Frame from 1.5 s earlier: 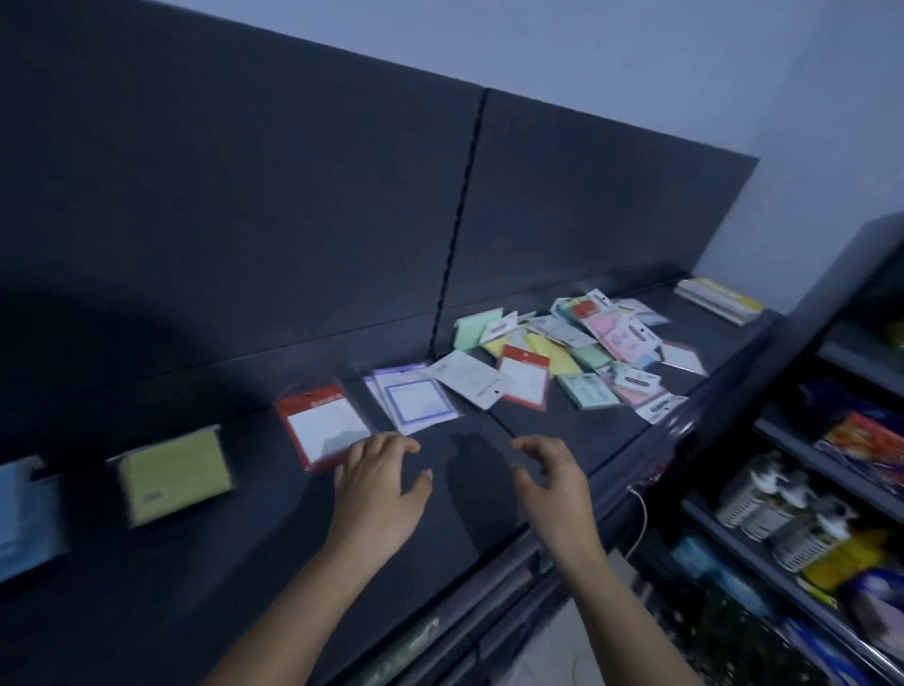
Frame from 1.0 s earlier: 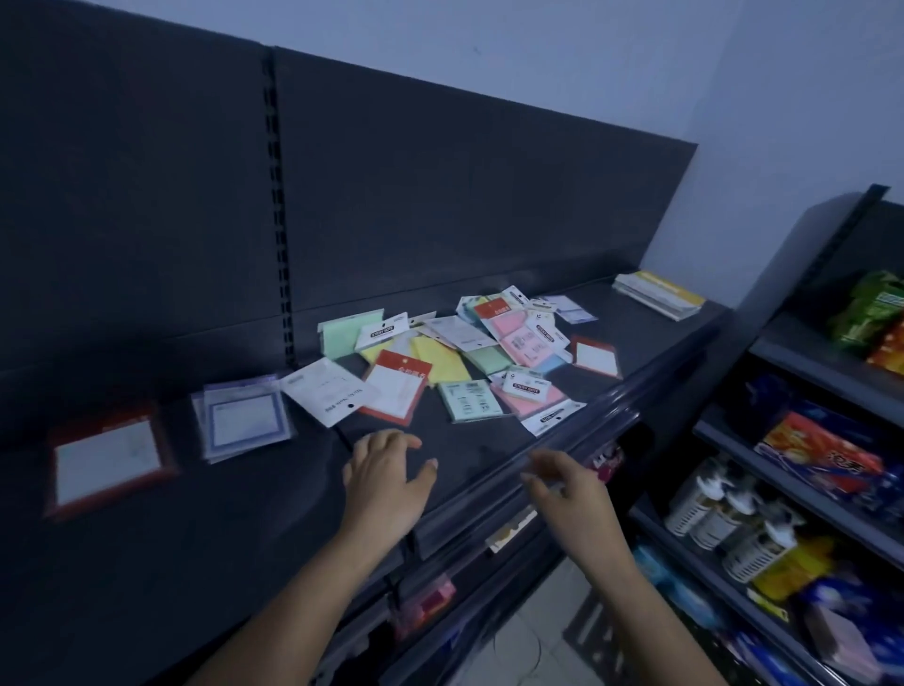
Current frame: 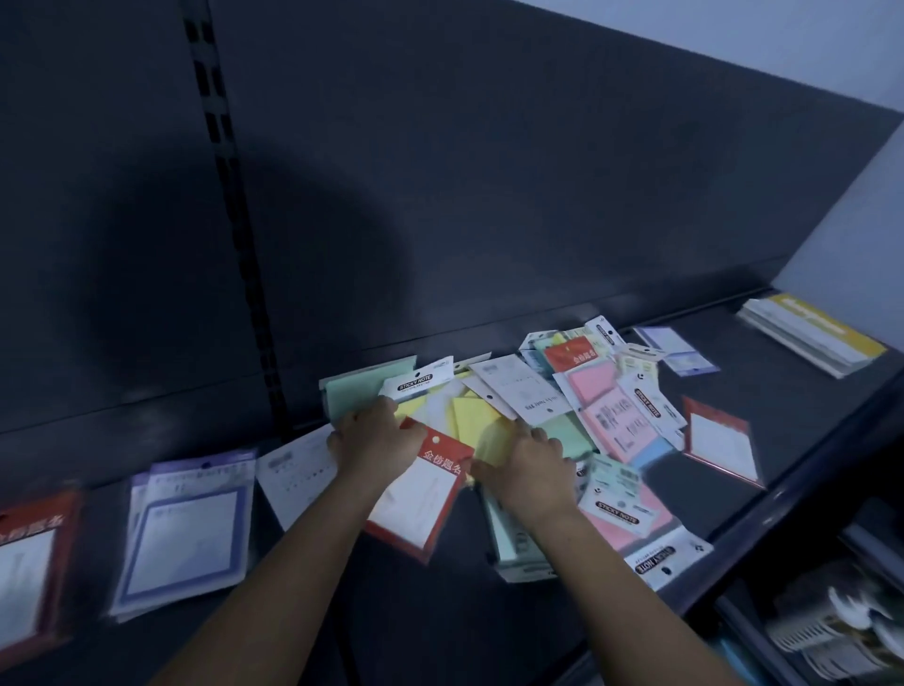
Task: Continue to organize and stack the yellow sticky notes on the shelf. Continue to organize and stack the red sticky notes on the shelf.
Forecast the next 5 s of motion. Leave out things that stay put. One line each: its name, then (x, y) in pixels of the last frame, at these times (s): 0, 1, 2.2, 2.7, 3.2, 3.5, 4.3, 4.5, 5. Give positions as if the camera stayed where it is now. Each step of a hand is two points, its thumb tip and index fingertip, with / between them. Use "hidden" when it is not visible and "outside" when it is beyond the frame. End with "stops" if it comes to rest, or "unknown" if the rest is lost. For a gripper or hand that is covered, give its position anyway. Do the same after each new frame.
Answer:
yellow sticky note pack: (421, 397) (359, 387) outside outside outside outside outside stops
yellow sticky note pack: (484, 427) (479, 409) outside outside hidden hidden hidden hidden hidden
left hand: (413, 417)/(393, 405) (316, 403)/(352, 383) unknown
right hand: (463, 456)/(515, 422) (511, 405)/(523, 369) outside outside outside outside outside (321, 684)/(292, 665) (617, 638)/(600, 611)

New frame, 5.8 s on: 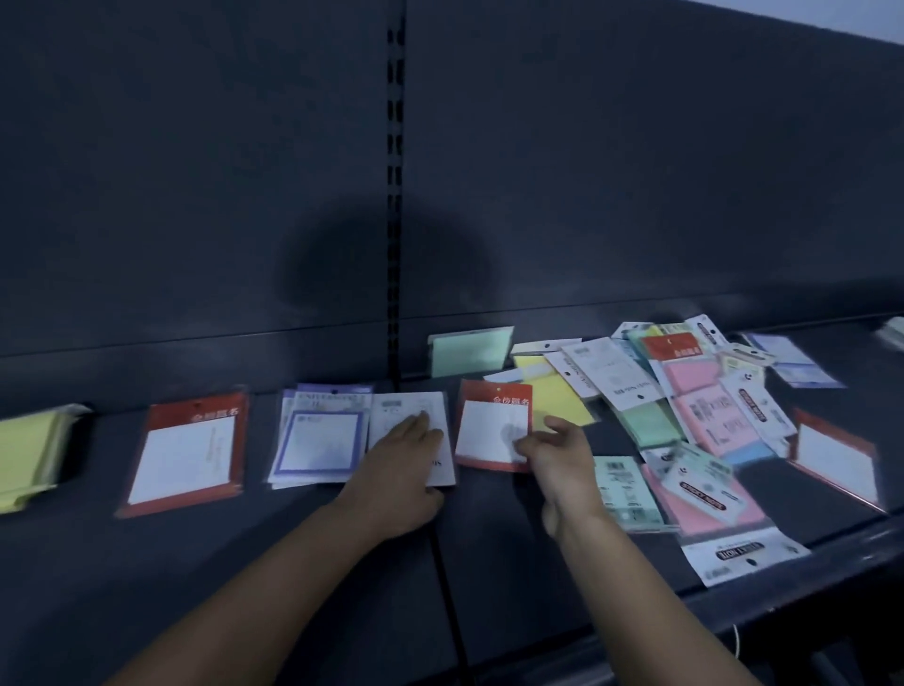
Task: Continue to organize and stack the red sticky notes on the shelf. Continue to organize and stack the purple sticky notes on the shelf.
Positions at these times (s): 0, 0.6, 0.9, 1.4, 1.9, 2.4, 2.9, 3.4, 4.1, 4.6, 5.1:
red sticky note pack with white back: (412, 433) (429, 409) (445, 448) (321, 507) (189, 446) (210, 443) (202, 439) (174, 439) stops
red sticky note pack with white center: (493, 426) (518, 384) (486, 396) (362, 433) (251, 423) hidden hidden hidden hidden hidden hidden
purple sticky note pack: (791, 359) (791, 359) (791, 359) (791, 359) (791, 359) (791, 359) (791, 359) (791, 359) (791, 359) (784, 352) (824, 311)
left hand: (442, 480)/(445, 413) (412, 347)/(416, 344) (414, 384)/(407, 396) (253, 448)/(257, 457) (138, 452)/(141, 445) (152, 455)/(157, 427) (166, 454)/(160, 422) (435, 410)/(430, 379) (758, 374)/(764, 366) (787, 382)/(783, 375) (777, 327)/(758, 267)
right hand: (510, 428)/(539, 414) (545, 415)/(541, 400) (522, 420)/(508, 421) (378, 480)/(371, 465) (223, 452)/(221, 427) (190, 470)/(236, 473) (169, 490)/(226, 475) (494, 422)/(478, 423) (835, 392)/(827, 389) (770, 373)/(811, 348) (842, 293)/(839, 285)

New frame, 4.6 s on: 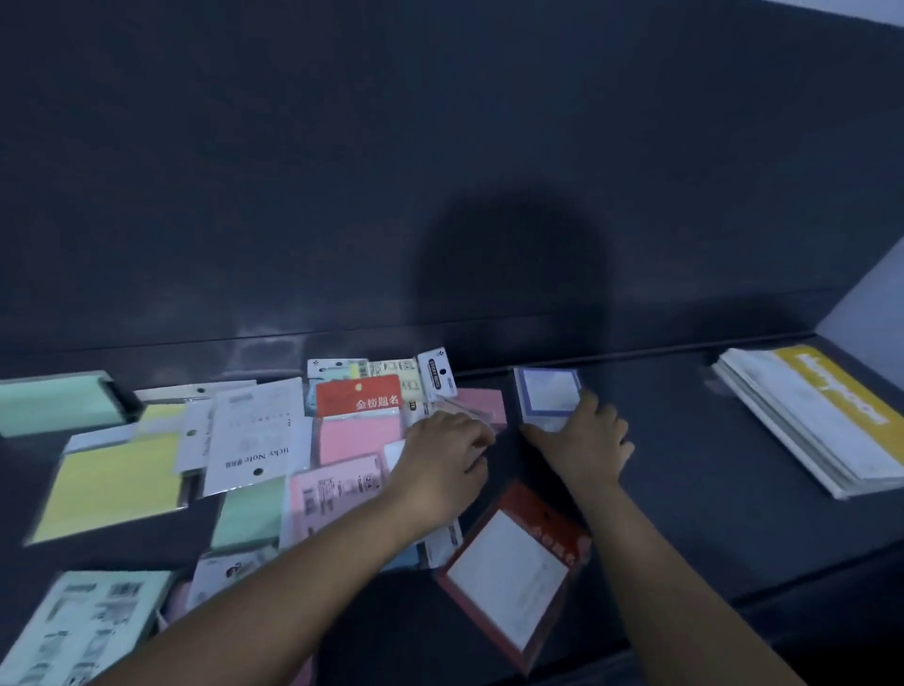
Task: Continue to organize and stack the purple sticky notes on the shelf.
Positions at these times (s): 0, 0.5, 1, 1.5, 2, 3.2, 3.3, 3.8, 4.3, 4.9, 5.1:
purple sticky note pack: (549, 396) (495, 358) (186, 367) (138, 405) (122, 419) (160, 413) (143, 415) outside outside outside outside
purple sticky note pack: hidden hidden hidden (375, 428) (377, 412) (366, 423) (380, 407) (153, 408) outside outside outside
pink sticky note pack with barcode: (339, 496) (339, 496) (397, 489) (495, 479) (502, 457) (462, 493) stops
red sticky note pack with white center: (357, 397) (357, 397) (357, 397) (481, 403) (537, 414) (565, 425) stops
narrow pink sticky note pack: (357, 436) (370, 434) (384, 433) (498, 426) (505, 421) hidden hidden hidden hidden hidden hidden
narrow yellow sticky note pack with barcode: (447, 431) (447, 431) (447, 431) (529, 437) (572, 467) hidden hidden (579, 490) stops
green sticky note pack with barcode: hidden hidden hidden (404, 385) (463, 380) (496, 382) stops
left hand: (481, 450)/(492, 437) (429, 380)/(403, 293) (174, 378)/(169, 390) (123, 413)/(134, 402) (106, 427)/(112, 420) (136, 422)/(148, 414) (123, 420)/(136, 414) outside outside outside outside
right hand: (519, 425)/(587, 391) (510, 333)/(512, 320) (251, 481)/(268, 429) (371, 451)/(385, 381) (360, 441)/(387, 389) (356, 413)/(392, 403) (379, 383)/(405, 385) (186, 383)/(187, 397) outside outside outside

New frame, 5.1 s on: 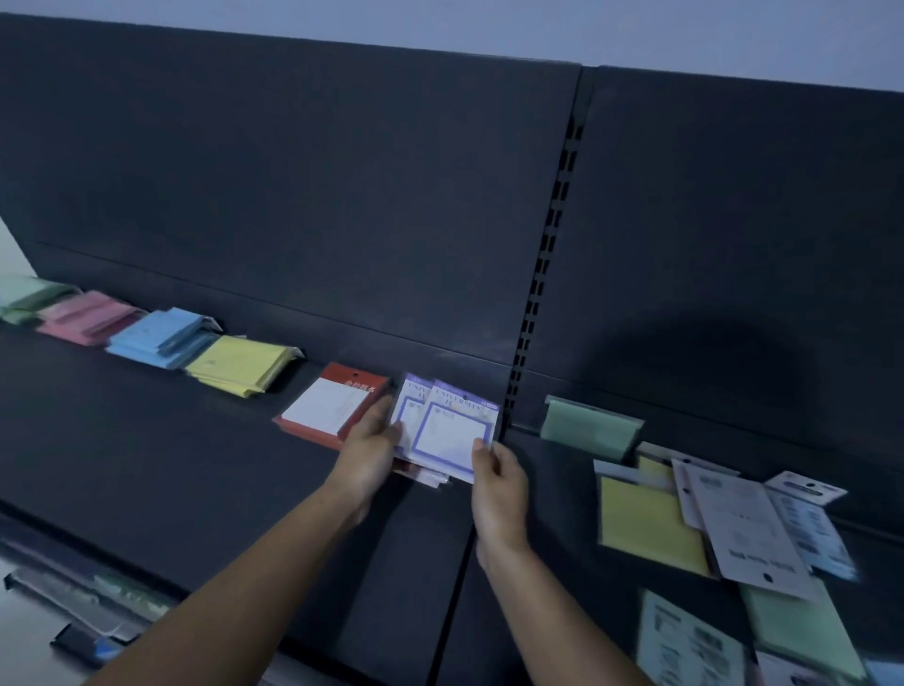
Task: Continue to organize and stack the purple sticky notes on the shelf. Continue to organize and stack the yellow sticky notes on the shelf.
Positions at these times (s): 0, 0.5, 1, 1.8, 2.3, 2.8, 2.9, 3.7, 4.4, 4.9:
purple sticky note pack: (455, 431) (430, 428) stops
yellow sticky note pack: (650, 519) (650, 519) (650, 519) (650, 519) (660, 510) (651, 471) (632, 465) (266, 432) (180, 375) (234, 346)
yellow sticky note pack: (660, 464) (660, 464) (660, 464) (660, 464) (694, 481) (711, 488) (697, 488) (366, 443) (226, 417) (261, 390)
red sticky note pack with white back: (750, 530) (750, 530) (750, 530) (743, 522) (835, 565) (833, 557) stops
white-backed sticky note pack: (688, 494) (688, 494) (688, 494) (687, 488) (766, 507) hidden hidden hidden hidden hidden
left hand: (398, 422)/(417, 395) (414, 436)/(410, 410) (408, 435)/(405, 417) (637, 526)/(596, 477) (656, 523)/(629, 500) (636, 465)/(630, 464) (616, 457)/(609, 457) (242, 430)/(262, 423) (141, 383)/(155, 371) (214, 357)/(220, 350)
right hand: (476, 442)/(469, 443) (437, 437)/(477, 418) (437, 437)/(462, 425) (667, 527)/(674, 487) (731, 516)/(740, 500) (737, 485)/(741, 470) (717, 482)/(710, 475) (344, 433)/(338, 429) (226, 376)/(214, 372) (268, 358)/(295, 341)

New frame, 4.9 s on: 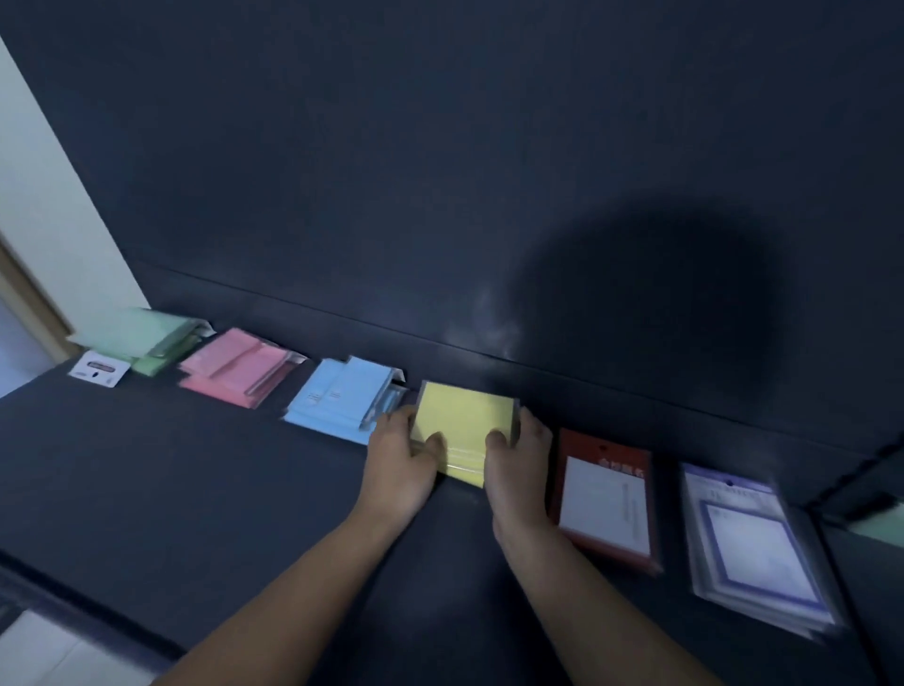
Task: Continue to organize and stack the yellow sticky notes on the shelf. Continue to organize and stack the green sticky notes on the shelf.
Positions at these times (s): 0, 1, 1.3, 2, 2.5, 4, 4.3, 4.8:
wide green sticky note pack: (883, 523) (883, 523) (883, 523) (883, 523) (883, 523) (884, 622) (665, 650) outside
left hand: (436, 434)/(438, 423) (708, 592)/(736, 567) outside outside outside outside outside outside
right hand: (498, 430)/(513, 401) outside/(809, 653) outside outside outside outside (864, 681)/outside outside

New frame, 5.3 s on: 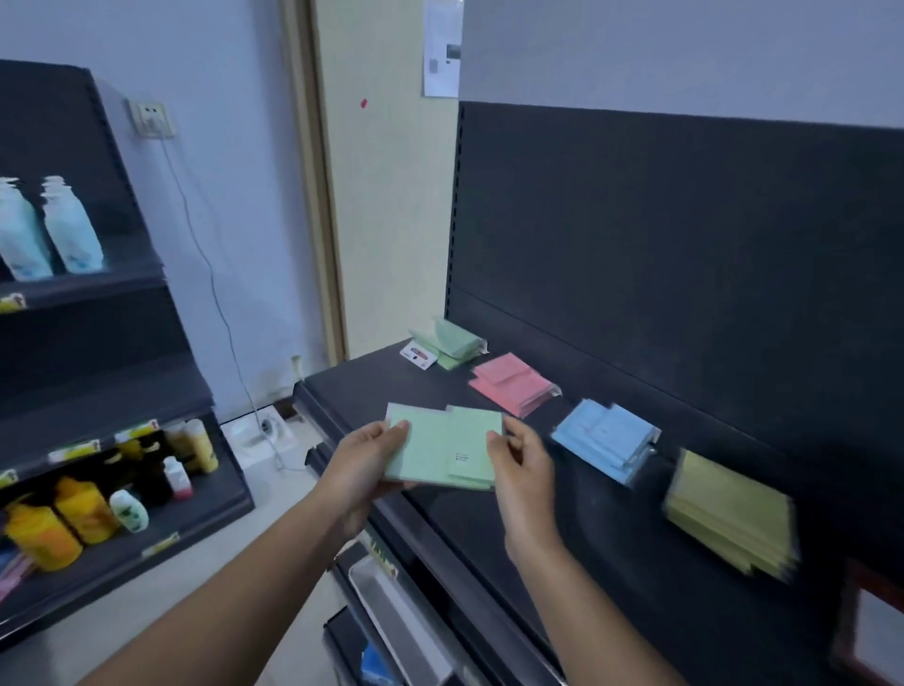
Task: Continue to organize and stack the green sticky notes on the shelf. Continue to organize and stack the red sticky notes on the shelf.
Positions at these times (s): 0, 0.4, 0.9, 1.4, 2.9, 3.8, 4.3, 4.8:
wide green sticky note pack: (421, 446) (423, 377) (442, 317) (444, 331) hidden hidden hidden hidden
narrow green sticky note pack: (475, 444) (462, 377) (465, 318) (453, 330) hidden hidden hidden hidden
left hand: (408, 421)/(417, 432) (411, 354)/(416, 349) (434, 304)/(431, 284) (434, 326)/(440, 311) unknown
right hand: (489, 435)/(489, 415) (474, 369)/(475, 358) (471, 329)/(483, 304) (444, 335)/(470, 323) unknown

